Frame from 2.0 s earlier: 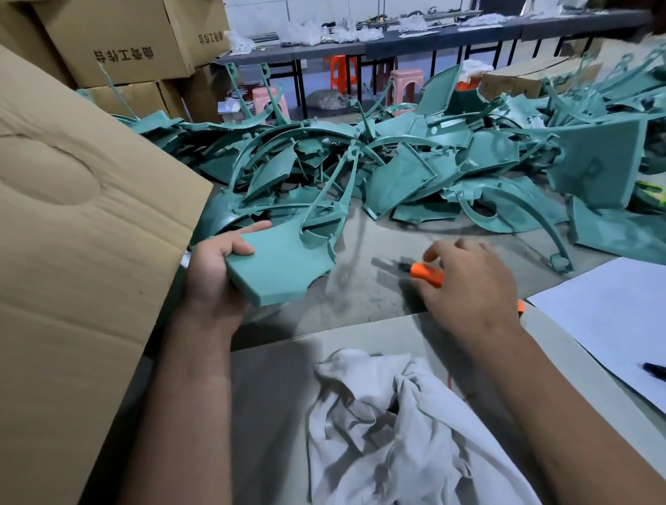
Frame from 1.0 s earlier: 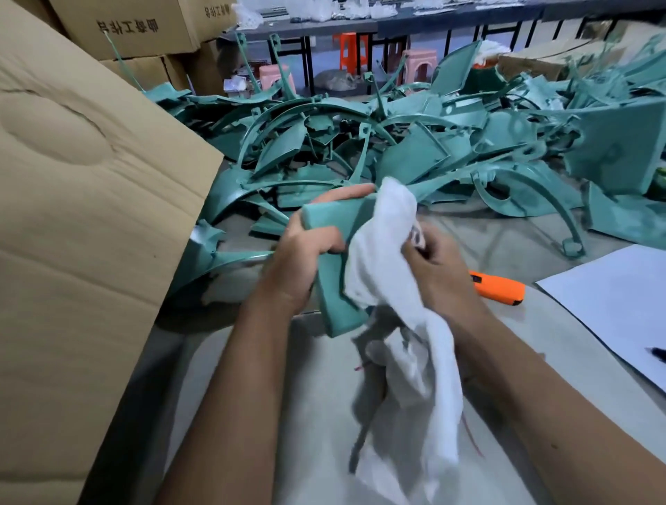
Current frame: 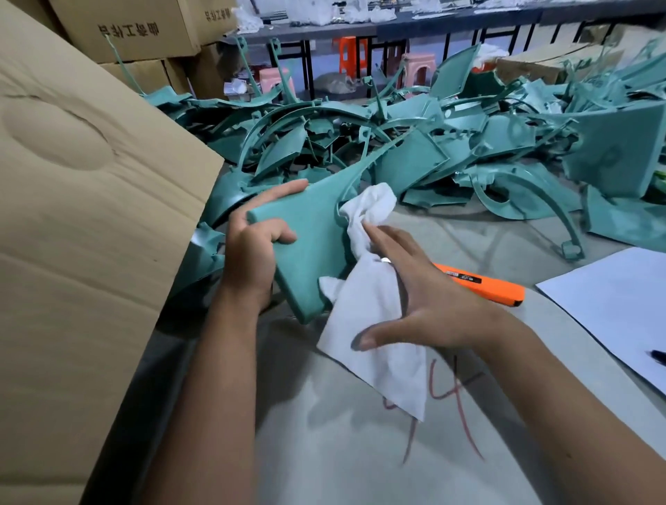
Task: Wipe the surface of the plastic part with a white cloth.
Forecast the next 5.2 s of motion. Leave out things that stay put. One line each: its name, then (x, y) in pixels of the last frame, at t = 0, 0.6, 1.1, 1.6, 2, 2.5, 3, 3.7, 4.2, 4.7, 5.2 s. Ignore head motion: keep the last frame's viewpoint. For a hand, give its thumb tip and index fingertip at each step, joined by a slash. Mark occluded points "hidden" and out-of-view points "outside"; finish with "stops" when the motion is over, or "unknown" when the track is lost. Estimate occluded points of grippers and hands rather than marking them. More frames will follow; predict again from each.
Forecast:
green plastic part with curved arm: (312, 242) (357, 256) (347, 254) (356, 271) (340, 267) (330, 294) (356, 184) (275, 195) (340, 200) (372, 177) (370, 200)
white cloth: (375, 307) (400, 250) (428, 218) (435, 228) (454, 227) (406, 280) (439, 238) (530, 205) (430, 234) (405, 250) (424, 227)
left hand: (290, 238)/(306, 187) (361, 257)/(393, 203) (333, 251)/(362, 195) (336, 265)/(372, 214) (322, 259)/(351, 213) (322, 265)/(364, 239) (301, 212)/(341, 218) (234, 201)/(248, 196) (317, 215)/(330, 206) (350, 208)/(350, 202) (359, 214)/(351, 194)
right hand: (355, 345)/(360, 224) (402, 227)/(407, 239) (453, 199)/(439, 215) (461, 199)/(449, 244) (476, 202)/(467, 209) (391, 258)/(386, 241) (447, 213)/(441, 207) (535, 197)/(522, 189) (443, 204)/(433, 207) (416, 220)/(419, 236) (445, 207)/(451, 237)

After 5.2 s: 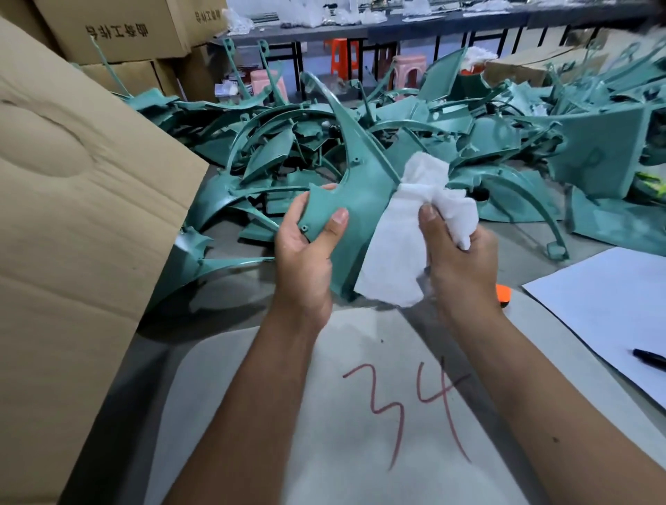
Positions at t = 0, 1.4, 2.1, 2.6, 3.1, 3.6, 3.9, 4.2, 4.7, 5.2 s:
green plastic part with curved arm: (356, 203) (391, 197) (376, 198) (412, 208) (394, 204) (389, 175) (426, 199) (407, 172) (401, 203) (407, 206)
white cloth: (411, 229) (461, 235) (460, 222) (473, 232) (442, 220) (404, 234) (404, 253) (406, 235) (469, 217) (470, 223)
left hand: (345, 217)/(336, 197) (352, 202)/(329, 154) (355, 204)/(345, 203) (321, 199)/(323, 177) (361, 224)/(351, 260) (332, 220)/(355, 242) (365, 229)/(382, 261) (351, 232)/(372, 260) (367, 221)/(354, 259) (368, 225)/(349, 260)
right hand: (430, 209)/(436, 239) (442, 213)/(441, 221) (467, 196)/(436, 208) (455, 211)/(446, 213) (462, 197)/(438, 198) (409, 218)/(391, 220) (384, 236)/(388, 259) (406, 244)/(400, 259) (444, 210)/(450, 207) (461, 202)/(460, 205)

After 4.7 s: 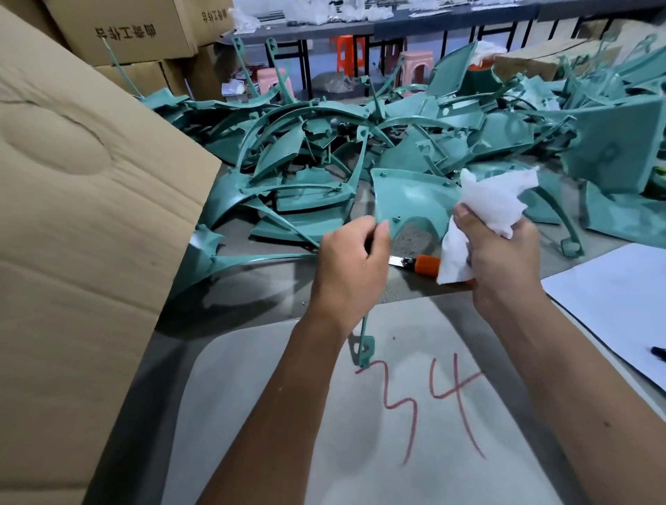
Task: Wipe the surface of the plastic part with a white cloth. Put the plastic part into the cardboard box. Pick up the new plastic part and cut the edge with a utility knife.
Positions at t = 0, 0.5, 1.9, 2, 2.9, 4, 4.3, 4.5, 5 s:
green plastic part with curved arm: (414, 200) (420, 203) (359, 152) (345, 97) hidden hidden hidden hidden hidden
white cloth: (484, 213) (484, 219) (417, 360) stops
green plastic part with curved arm: (198, 258) (198, 258) (198, 258) (198, 258) (198, 258) (200, 259) (205, 248) (225, 201) (352, 230)
left hand: (380, 218)/(367, 256) (380, 222)/(362, 257) (364, 153)/(366, 175) (358, 91)/(366, 127) unknown
right hand: (457, 206)/(464, 203) (474, 199)/(473, 202) (442, 197)/(418, 230) (415, 188)/(393, 221) outside (318, 232)/(325, 231) (319, 182)/(320, 193) (395, 156)/(401, 186) (487, 186)/(476, 208)

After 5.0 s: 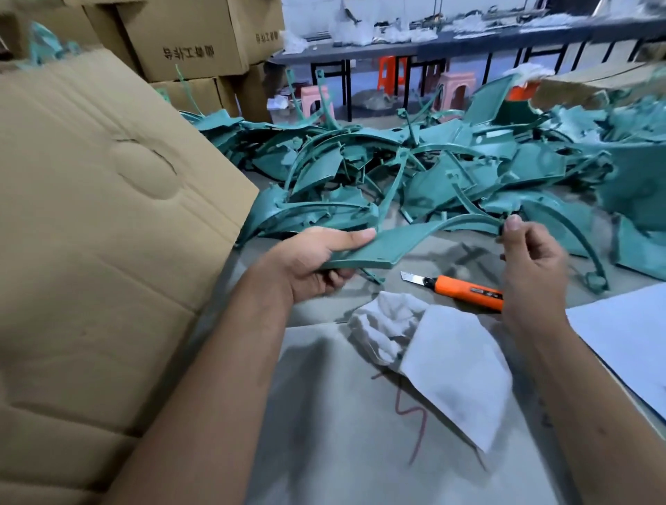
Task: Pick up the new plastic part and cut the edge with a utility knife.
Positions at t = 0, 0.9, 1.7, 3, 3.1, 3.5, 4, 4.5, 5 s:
orange utility knife: (468, 293) (428, 262) (463, 245) (463, 243) (428, 265) (434, 262) (442, 259) (472, 242) (474, 240)
green plastic part with curved arm: (380, 248) (353, 235) (348, 245) (354, 247) (348, 245) (345, 248) (347, 247) (342, 243) (358, 256)
left hand: (376, 239)/(374, 250) (328, 249)/(328, 230) (317, 245)/(323, 223) (320, 246)/(322, 222) (316, 246)/(317, 221) (313, 245)/(315, 218) (316, 245)/(318, 219) (308, 244)/(309, 217) (321, 251)/(323, 223)
right hand: (509, 218)/(498, 237) (433, 250)/(437, 278) (447, 238)/(471, 271) (449, 237)/(461, 270) (412, 262)/(430, 285) (417, 260)/(438, 283) (427, 252)/(448, 279) (457, 234)/(471, 270) (461, 232)/(473, 265)

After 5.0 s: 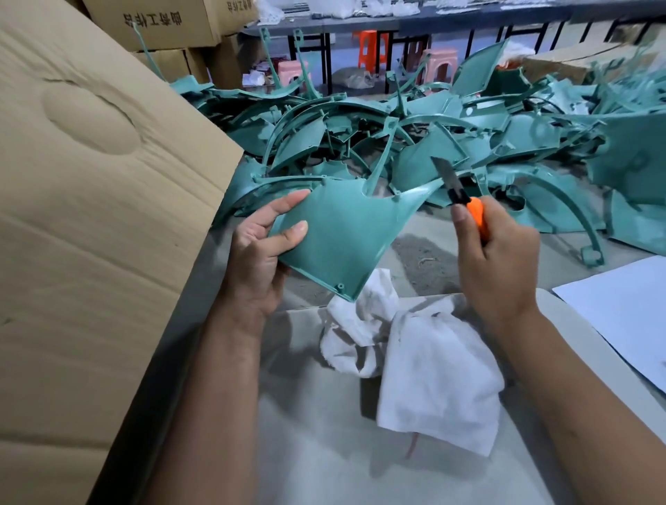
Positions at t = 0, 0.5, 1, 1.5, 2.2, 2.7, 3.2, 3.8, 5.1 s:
orange utility knife: (472, 211) (451, 217) (461, 216) (440, 222) (480, 210) (517, 218) (509, 221) (454, 226) (418, 254)
green plastic part with curved arm: (346, 231) (331, 225) (325, 220) (336, 222) (330, 231) (329, 225) (350, 230) (337, 232) (350, 257)
left hand: (304, 227)/(305, 195) (298, 227)/(304, 199) (298, 225)/(302, 197) (304, 229)/(309, 201) (300, 232)/(308, 203) (288, 224)/(291, 189) (312, 212)/(298, 185) (326, 244)/(321, 210) (317, 242)/(332, 252)
right hand: (459, 203)/(472, 239) (437, 212)/(456, 248) (448, 206)/(461, 246) (427, 214)/(449, 250) (468, 198)/(475, 243) (537, 177)/(498, 206) (461, 207)/(489, 201) (427, 224)/(430, 228) (412, 247)/(405, 230)

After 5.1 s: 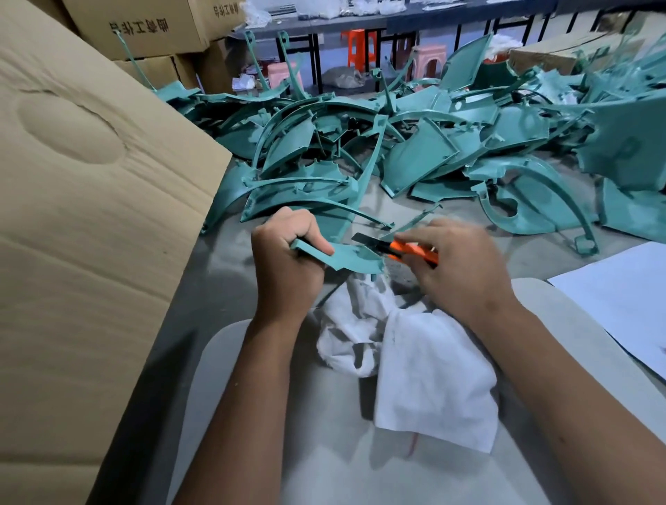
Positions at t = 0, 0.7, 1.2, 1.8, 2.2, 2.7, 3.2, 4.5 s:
orange utility knife: (411, 251) (407, 255) (459, 234) (449, 239) (424, 234) (389, 258) (385, 264) (406, 262)
green plastic part with curved arm: (343, 257) (323, 256) (319, 256) (307, 253) (299, 251) (311, 264) (312, 265) (307, 262)
left hand: (310, 244)/(324, 253) (293, 239)/(306, 252) (288, 239)/(303, 250) (279, 244)/(293, 250) (272, 250)/(290, 247) (289, 250)/(302, 244) (291, 256)/(302, 247) (276, 260)/(286, 256)
right hand: (406, 245)/(398, 228) (400, 254)/(388, 235) (467, 237)/(457, 213) (452, 239)/(443, 219) (421, 229)/(416, 209) (389, 250)/(389, 251) (386, 260)/(380, 262) (407, 258)/(391, 251)

